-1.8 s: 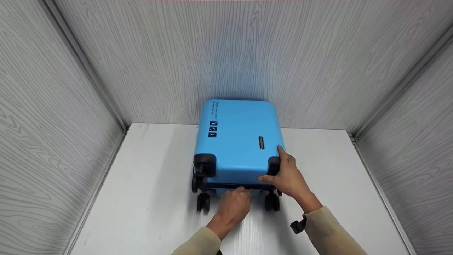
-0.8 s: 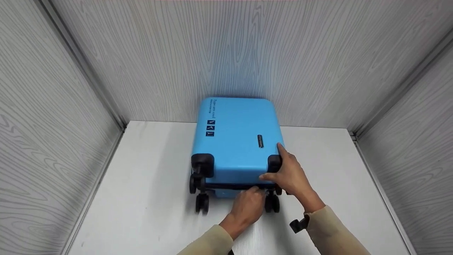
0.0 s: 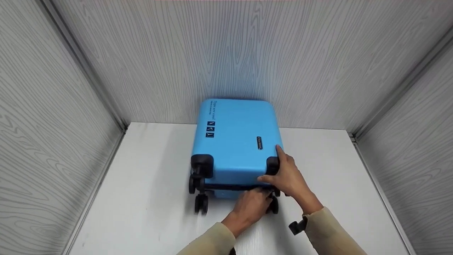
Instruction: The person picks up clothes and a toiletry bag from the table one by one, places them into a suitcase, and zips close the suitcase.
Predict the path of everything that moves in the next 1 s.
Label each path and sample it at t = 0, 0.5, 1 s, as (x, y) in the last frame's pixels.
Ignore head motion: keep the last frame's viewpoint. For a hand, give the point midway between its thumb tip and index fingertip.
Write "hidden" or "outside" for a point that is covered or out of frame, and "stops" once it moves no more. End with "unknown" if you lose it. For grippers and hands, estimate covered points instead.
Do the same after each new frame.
left hand: (266, 194) (239, 167) (196, 140)
right hand: (265, 157) (277, 146) (278, 145)

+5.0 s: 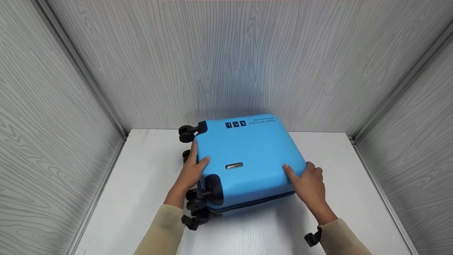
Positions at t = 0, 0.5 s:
left hand: (199, 144) (201, 164)
right hand: (294, 160) (293, 149)

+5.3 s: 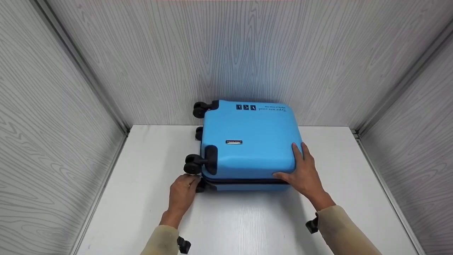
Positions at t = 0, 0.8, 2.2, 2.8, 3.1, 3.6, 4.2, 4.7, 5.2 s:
left hand: (197, 176) (200, 178) (208, 182) (216, 183) (221, 183) (226, 182) (226, 182) (226, 183) (230, 184)

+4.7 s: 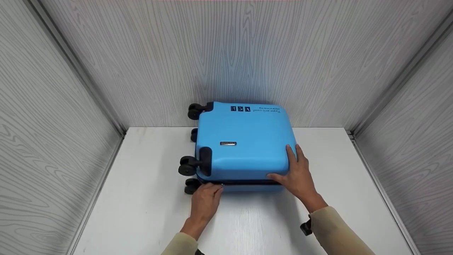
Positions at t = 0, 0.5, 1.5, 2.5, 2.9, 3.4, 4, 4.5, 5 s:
left hand: (220, 184) (224, 185) (230, 184) (241, 185) (248, 185) (255, 185) (259, 186) (267, 186) (272, 189)

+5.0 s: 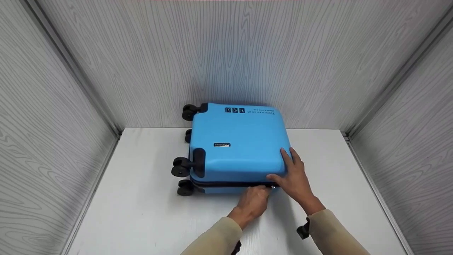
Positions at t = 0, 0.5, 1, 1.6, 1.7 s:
left hand: (265, 190) (265, 188) (234, 161) (206, 141) (208, 141)
right hand: (272, 158) (272, 159) (277, 152) (280, 145) (280, 145)

